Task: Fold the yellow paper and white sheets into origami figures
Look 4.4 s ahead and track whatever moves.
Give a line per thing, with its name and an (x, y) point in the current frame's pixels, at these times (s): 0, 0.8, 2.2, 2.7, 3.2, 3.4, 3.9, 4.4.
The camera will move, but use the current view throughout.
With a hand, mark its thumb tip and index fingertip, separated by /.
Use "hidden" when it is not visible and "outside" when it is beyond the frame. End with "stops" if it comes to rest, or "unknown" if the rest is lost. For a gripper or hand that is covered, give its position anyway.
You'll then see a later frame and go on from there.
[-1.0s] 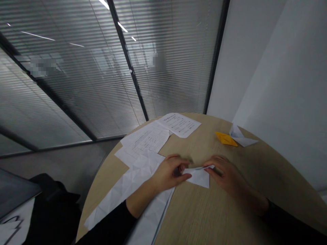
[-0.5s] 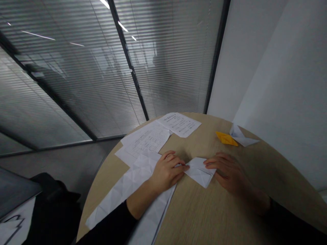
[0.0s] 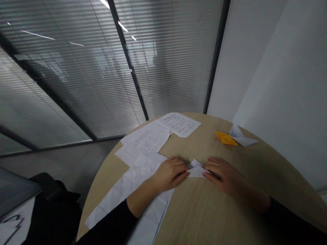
white origami paper boat: (197, 170) (195, 170) (188, 165) (189, 164) (191, 164) (192, 164) (192, 166) (192, 168)
left hand: (190, 174)/(190, 175) (190, 173)/(193, 173) (190, 169)/(184, 167) (181, 167)/(181, 164) (179, 163)/(186, 160) (183, 167)/(189, 162) (189, 168)/(187, 164) (188, 167)/(184, 170)
right hand: (204, 174)/(201, 175) (199, 187)/(190, 165) (196, 161)/(192, 163) (197, 162)/(192, 160) (202, 165)/(194, 161) (199, 163)/(195, 162) (195, 162)/(198, 160) (194, 163)/(193, 165)

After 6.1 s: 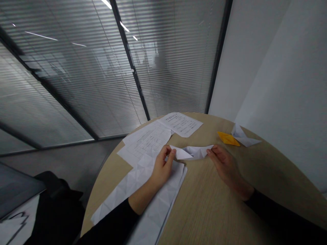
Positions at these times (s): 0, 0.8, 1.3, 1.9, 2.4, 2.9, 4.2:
white origami paper boat: (191, 153) (192, 154) (194, 158) (200, 158) (223, 144) (219, 146) (221, 142)
left hand: (175, 149)/(175, 154) (186, 160)/(180, 154) (186, 158)/(182, 163) (186, 157)/(183, 163) (185, 159)/(185, 163) (186, 161)/(188, 164) (155, 240)/(157, 193)
right hand: (207, 150)/(207, 154) (203, 153)/(208, 151) (199, 159)/(200, 158) (216, 156)/(217, 159) (235, 148)/(240, 141) (224, 160)/(220, 159) (196, 175)/(190, 164)

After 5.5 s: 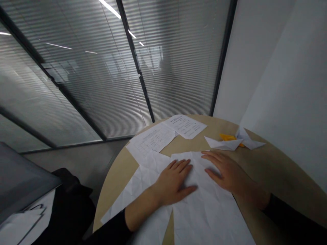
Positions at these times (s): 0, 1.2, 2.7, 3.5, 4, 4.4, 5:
creased white paper sheet: (202, 197) (203, 193) (198, 183) (199, 167) stops
left hand: (197, 194)/(195, 168) (177, 193)/(189, 177) (180, 185)/(186, 184) (180, 166)/(173, 173) (177, 169)/(182, 165) (184, 178)/(187, 168) (184, 179)/(188, 168)
right hand: (207, 169)/(199, 158) (211, 179)/(203, 161) (228, 193)/(209, 173) (215, 170)/(211, 167) (213, 173)/(206, 155) (209, 184)/(200, 164) (213, 178)/(207, 159)

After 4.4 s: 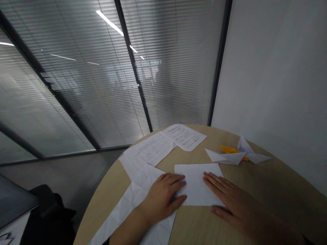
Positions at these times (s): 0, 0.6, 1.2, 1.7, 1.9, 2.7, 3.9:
creased white paper sheet: (199, 184) (199, 185) (201, 187) (202, 187) (203, 186) (202, 196) (209, 207)
left hand: (185, 199)/(188, 186) (185, 200)/(189, 186) (188, 209)/(188, 186) (186, 203)/(188, 189) (180, 189)/(186, 189) (192, 212)/(194, 194) (185, 198)/(191, 181)
right hand: (213, 207)/(202, 181) (218, 198)/(210, 175) (218, 194)/(209, 176) (218, 191)/(211, 178) (218, 191)/(213, 182) (220, 202)/(210, 191) (219, 194)/(209, 174)

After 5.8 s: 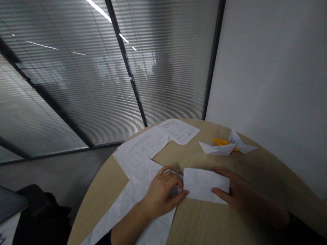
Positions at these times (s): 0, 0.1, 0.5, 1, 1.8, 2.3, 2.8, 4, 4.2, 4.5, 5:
creased white paper sheet: (205, 185) (204, 183) (202, 180) (200, 180) (200, 180) (198, 183) stops
left hand: (187, 193)/(182, 191) (185, 191)/(184, 187) (185, 196)/(191, 186) (186, 198)/(191, 186) (181, 188)/(188, 181) (183, 191)/(186, 178) (185, 193)/(187, 176) (188, 202)/(189, 189) (187, 199)/(189, 190) (185, 197)/(189, 190) (182, 192)/(187, 188)
right hand: (214, 188)/(208, 173) (212, 188)/(204, 170) (210, 184)/(199, 164) (208, 188)/(200, 166) (207, 188)/(198, 171) (207, 196)/(198, 177) (206, 208)/(196, 180) (207, 204)/(199, 185) (208, 206)/(199, 187) (207, 202)/(200, 188) (207, 198)/(202, 192)

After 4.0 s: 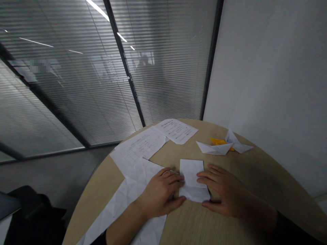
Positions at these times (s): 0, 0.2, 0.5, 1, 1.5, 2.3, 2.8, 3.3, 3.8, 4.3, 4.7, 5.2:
creased white paper sheet: (193, 181) (194, 181) (194, 180) (194, 182) (194, 184) (194, 185) (196, 187) (199, 186) (201, 196) (198, 204) (199, 206) (197, 208)
left hand: (185, 201)/(186, 188) (184, 198)/(187, 189) (182, 196)/(187, 190) (179, 192)/(184, 188) (184, 199)/(186, 189) (180, 191)/(184, 191) (180, 191)/(183, 192) (188, 216)/(193, 206) (187, 200)/(190, 184) (183, 188)/(187, 178) (180, 185)/(187, 184) (167, 188)/(178, 186)
right hand: (204, 203)/(196, 184) (205, 205)/(196, 186) (204, 202)/(197, 187) (204, 197)/(199, 191) (204, 197)/(198, 190) (209, 188)/(199, 184) (212, 189)/(200, 179) (216, 181)/(201, 170) (204, 183)/(195, 171) (202, 188)/(194, 173) (201, 188)/(194, 182) (207, 176)/(200, 177)

